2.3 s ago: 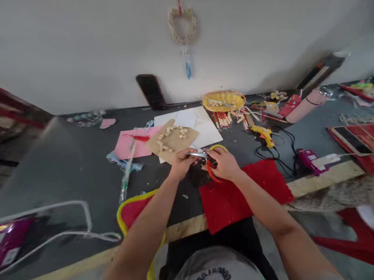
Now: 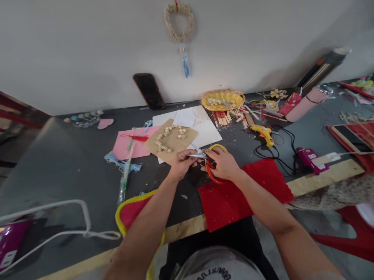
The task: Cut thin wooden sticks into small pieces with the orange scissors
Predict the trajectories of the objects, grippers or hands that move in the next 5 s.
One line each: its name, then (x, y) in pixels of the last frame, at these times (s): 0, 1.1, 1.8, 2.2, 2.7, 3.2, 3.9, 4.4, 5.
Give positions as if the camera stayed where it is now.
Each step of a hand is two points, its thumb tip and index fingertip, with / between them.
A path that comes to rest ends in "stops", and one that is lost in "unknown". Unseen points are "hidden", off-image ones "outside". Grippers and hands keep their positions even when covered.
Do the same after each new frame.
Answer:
scissors with orange and yellow handles: (209, 159) (209, 161) (209, 159) (209, 161) (223, 146) (227, 142) stops
thin wooden stick: (190, 156) (190, 156) (190, 156) (191, 155) (193, 147) (201, 153) (204, 156) (200, 150) (198, 149)
left hand: (200, 157)/(199, 155) (200, 156)/(199, 157) (199, 156)/(199, 156) (201, 156)/(199, 157) (195, 149)/(195, 151) (201, 155)/(201, 154) (203, 156)/(204, 157) (200, 153)/(201, 151) (199, 152)/(199, 151)
right hand: (202, 169)/(203, 150) (202, 168)/(203, 152) (202, 168)/(203, 151) (203, 169)/(204, 154) (217, 153)/(223, 134) (225, 150)/(230, 137) (207, 157)/(204, 157) (214, 153)/(209, 153) (218, 148)/(216, 148)

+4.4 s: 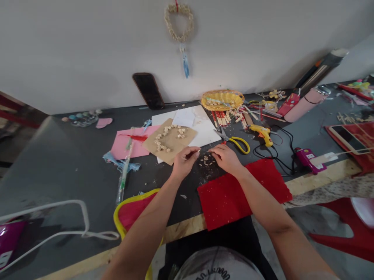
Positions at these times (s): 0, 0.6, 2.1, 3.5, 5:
thin wooden stick: (199, 150) (198, 149) (204, 157) (193, 147) (196, 148)
left hand: (200, 153)/(200, 150) (199, 152)/(198, 151) (205, 158)/(203, 158) (196, 148)/(195, 148) (199, 149)/(198, 149)
right hand: (214, 153)/(209, 153) (217, 148)/(216, 148) (208, 157)/(206, 160) (214, 166)/(220, 163) (211, 149)/(209, 148)

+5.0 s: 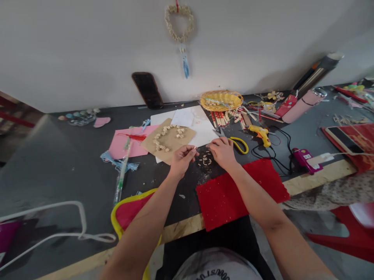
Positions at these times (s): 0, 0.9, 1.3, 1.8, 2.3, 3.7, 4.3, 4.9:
thin wooden stick: (195, 148) (203, 154) (203, 155) (203, 156) (203, 156) (201, 160) stops
left hand: (198, 149)/(197, 149) (205, 156)/(203, 156) (206, 157)/(204, 159) (204, 158)/(205, 158) (205, 158)/(205, 160) (203, 164)/(202, 166) (204, 165)/(203, 167) (205, 166)/(204, 163)
right hand: (209, 149)/(207, 149) (206, 155)/(204, 153) (205, 155)/(203, 152) (206, 156)/(204, 157) (206, 157)/(203, 157) (204, 161)/(202, 160) (205, 162)/(205, 164) (205, 159)/(206, 160)

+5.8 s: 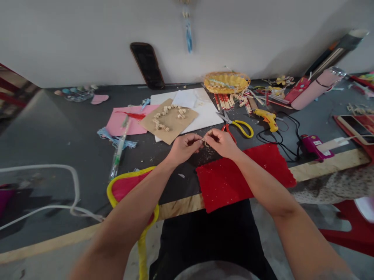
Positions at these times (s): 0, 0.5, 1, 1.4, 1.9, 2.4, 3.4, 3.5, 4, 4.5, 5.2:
scissors with orange and yellow handles: (233, 125) (233, 125) (231, 126) (234, 125) (209, 131) (205, 138) stops
thin wooden stick: (203, 138) (199, 135) (193, 131) (193, 130) (189, 127) (184, 131) stops
left hand: (204, 142)/(203, 145) (200, 137)/(200, 139) (195, 132)/(195, 133) (195, 131)/(194, 133) (190, 128)/(189, 130) (192, 130)/(191, 130) stops
right hand: (205, 138)/(206, 141) (208, 136)/(208, 137) (226, 135)/(235, 126) (235, 130)/(240, 123) (204, 146)/(212, 113) (201, 154)/(202, 125) (199, 151)/(199, 129) (199, 152)/(199, 129) (198, 151)/(199, 130) (200, 152)/(199, 130) (199, 149)/(200, 130)

